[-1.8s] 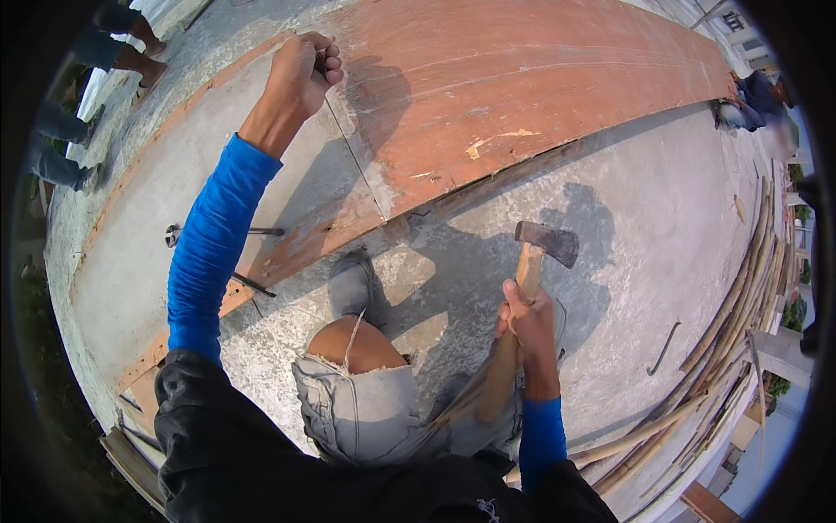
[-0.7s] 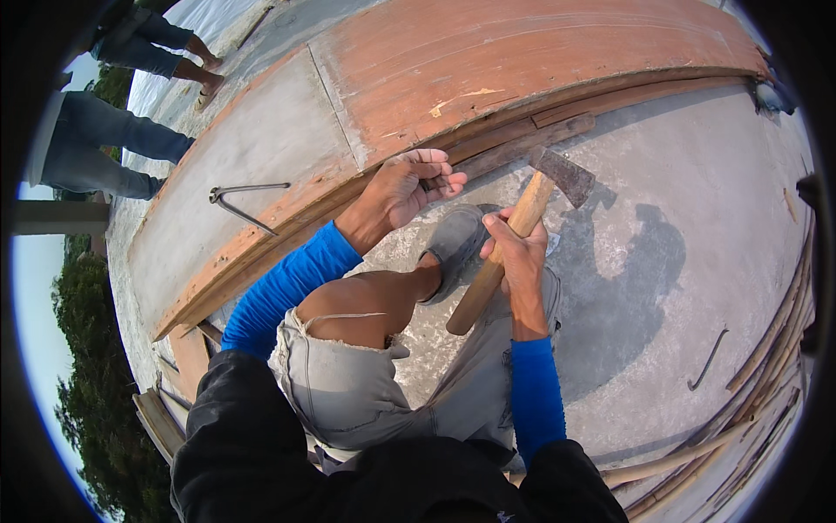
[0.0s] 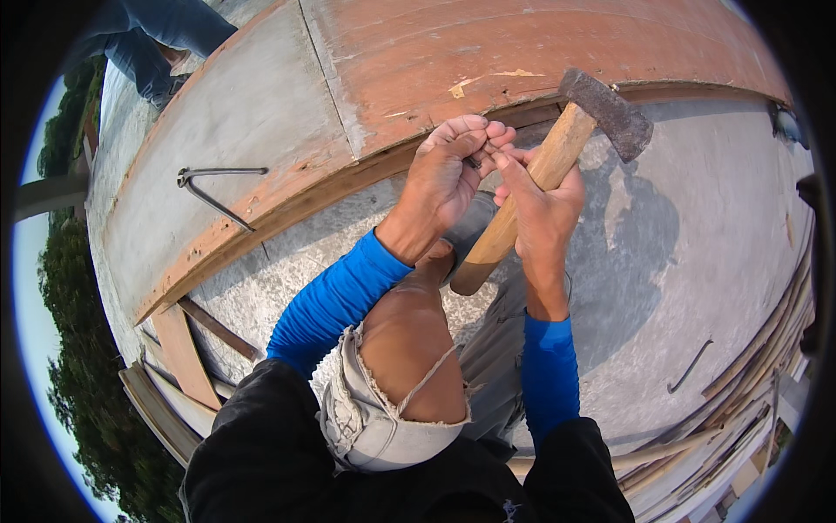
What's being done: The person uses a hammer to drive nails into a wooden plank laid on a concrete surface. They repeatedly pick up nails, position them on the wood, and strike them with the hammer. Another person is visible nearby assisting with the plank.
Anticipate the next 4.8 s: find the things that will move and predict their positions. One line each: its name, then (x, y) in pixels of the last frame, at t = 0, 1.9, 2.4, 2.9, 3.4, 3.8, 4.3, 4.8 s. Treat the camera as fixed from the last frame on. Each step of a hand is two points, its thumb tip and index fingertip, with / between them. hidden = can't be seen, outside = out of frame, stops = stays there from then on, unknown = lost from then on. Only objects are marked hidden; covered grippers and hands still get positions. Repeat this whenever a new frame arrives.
hatchet with wooden handle: (554, 160) (561, 176) (552, 117) (579, 128) (582, 164) (613, 202) (623, 179) (651, 101)
bunch of nails: (475, 157) (483, 149) (454, 108) (423, 68) (441, 74) hidden hidden hidden
steel nail: hidden hidden (506, 114) (461, 88) (469, 85) (535, 59) (546, 68) (551, 73)
left hand: (476, 127)/(485, 123) (470, 110)/(506, 107) (483, 126)/(488, 110) (458, 79)/(454, 82) (471, 85)/(468, 84) (532, 55)/(529, 54) (543, 68)/(542, 65) (545, 73)/(540, 71)
right hand: (504, 154)/(526, 152) (511, 172)/(531, 171) (509, 117)/(530, 119) (533, 130)/(550, 133) (542, 169)/(561, 176) (579, 195)/(589, 200) (592, 170)/(601, 183) (616, 107)/(641, 97)

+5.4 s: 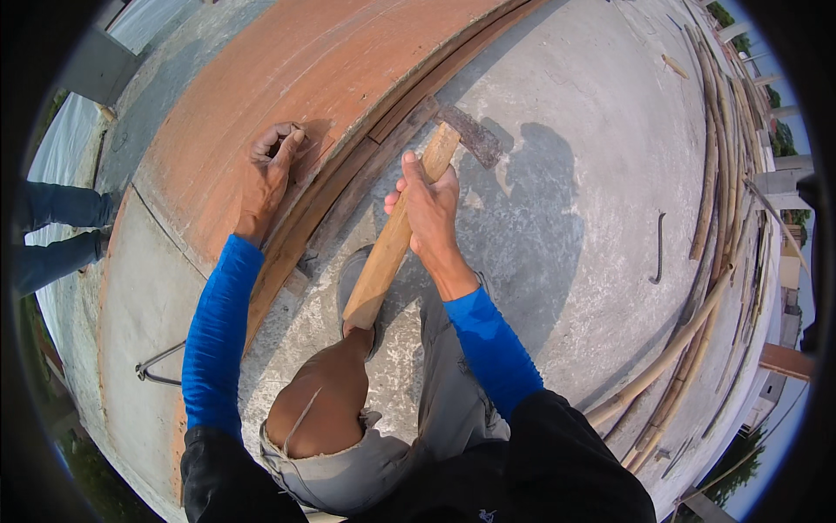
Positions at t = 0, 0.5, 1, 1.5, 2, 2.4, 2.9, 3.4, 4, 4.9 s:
hatchet with wooden handle: (423, 180) (407, 136) (407, 152) (371, 170) (367, 183) (382, 183) (388, 180) (385, 184) (420, 203) (384, 182)
left hand: (302, 134)/(306, 136) (286, 131)/(289, 137) (306, 145)/(290, 147) (327, 165)/(300, 150) (326, 161)/(294, 148) (324, 159)/(286, 151) (328, 160)/(293, 150) (292, 131)/(284, 143) (320, 135)/(323, 131) (142, 162)/(141, 172)
right hand: (408, 150)/(412, 162) (398, 121)/(393, 133) (394, 139)/(388, 147) (359, 165)/(364, 171) (349, 175)/(352, 180) (363, 178)/(364, 185) (357, 174)/(365, 173) (365, 179)/(369, 182) (403, 195)/(407, 200) (363, 191)/(375, 187)

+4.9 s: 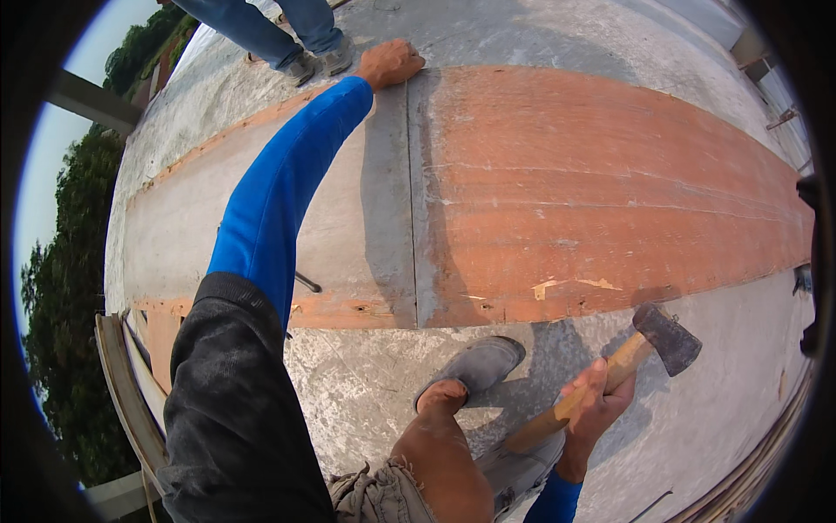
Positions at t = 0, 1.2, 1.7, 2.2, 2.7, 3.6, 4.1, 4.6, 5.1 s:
hatchet with wooden handle: (617, 369) (484, 73) (481, 75) (518, 34) (612, 28) (648, 252) (622, 383) (563, 322) (550, 348)
left hand: (420, 56)/(408, 61) (423, 51)/(409, 60) (423, 59)/(413, 67) (423, 57)/(411, 70) (423, 54)/(413, 63) (423, 60)/(409, 66) (395, 53)/(395, 49) (391, 38)/(383, 40) (398, 48)/(398, 45)
right hand: (600, 359)/(604, 358) (443, 67)/(472, 65) (438, 64)/(472, 65) (500, 49)/(521, 44) (611, 39)/(622, 28) (568, 71)/(580, 65) (618, 361)/(629, 360) (552, 314)/(569, 310) (535, 325)/(546, 323)

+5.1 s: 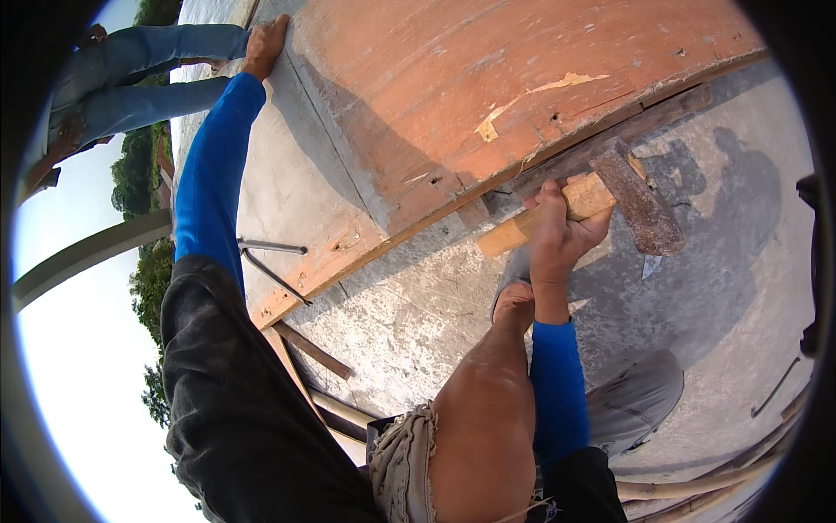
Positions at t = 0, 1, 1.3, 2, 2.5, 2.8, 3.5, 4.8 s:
hatchet with wooden handle: (584, 200) (649, 276) (656, 281) (675, 266) (740, 207) (702, 166) (681, 136) (760, 132)
steel nail: hidden (597, 66) (567, 51) (596, 83) (609, 82) (613, 86) hidden (618, 85)
left hand: (284, 23)/(285, 21) (599, 82)/(590, 91) (581, 71)/(569, 71) (587, 83)/(579, 77) (596, 85)/(593, 86) (601, 90)/(599, 84) (604, 86)/(589, 87) (610, 90)/(588, 85)
right hand: (548, 179)/(563, 171) (626, 273)/(640, 250) (632, 278)/(646, 254) (649, 263)/(668, 226) (700, 209)/(746, 124) (673, 172)/(702, 71) (675, 172)/(685, 85) (717, 150)/(745, 45)

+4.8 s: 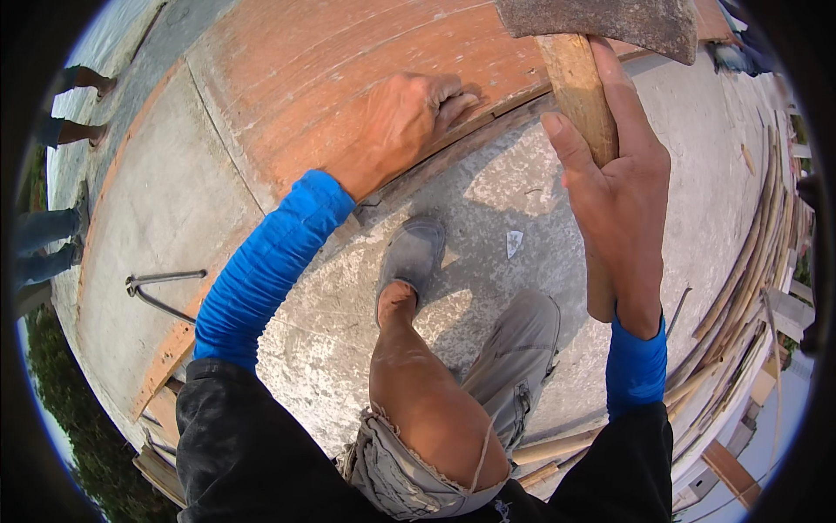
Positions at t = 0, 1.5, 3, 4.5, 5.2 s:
hatchet with wooden handle: (585, 111) (560, 127) (546, 58) (570, 118) (543, 174)
steel nail: (477, 99) (442, 120) stops
left hand: (470, 104)/(452, 101) (380, 58)/(385, 52) (382, 55)/(387, 50) (391, 53)/(396, 52) (380, 51)/(383, 46)
right hand: (552, 129)/(580, 60) (538, 120)/(564, 46) (506, 62)/(518, 50) (549, 132)/(566, 124) (520, 175)/(540, 166)

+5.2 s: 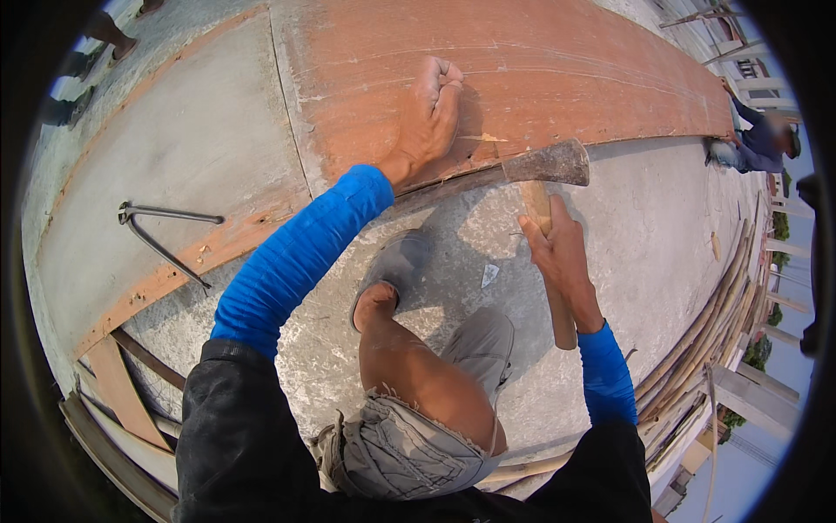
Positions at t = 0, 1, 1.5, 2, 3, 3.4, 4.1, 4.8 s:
hatchet with wooden handle: (542, 220) (561, 242) (593, 242) (649, 197) (641, 166) (636, 156) (665, 155) (624, 156)
bunch of nails: hidden (511, 240) (534, 231) hidden hidden hidden hidden hidden
steel nail: hidden hidden (549, 221) (613, 171) (595, 122) (591, 123) (588, 123) (585, 124)
left hand: (454, 82)/(456, 78) (511, 212)/(533, 201) (535, 198)/(558, 197) (594, 145)/(591, 158) (594, 128)/(581, 127) (590, 128)/(577, 128) (588, 129)/(576, 128) (579, 97)/(575, 99)
right hand: (523, 216)/(541, 213) (522, 242)/(544, 227) (564, 226)/(580, 225) (630, 173)/(641, 178) (618, 139)/(629, 140) (622, 157)/(643, 135) (642, 148)/(671, 128) (611, 160)/(630, 139)

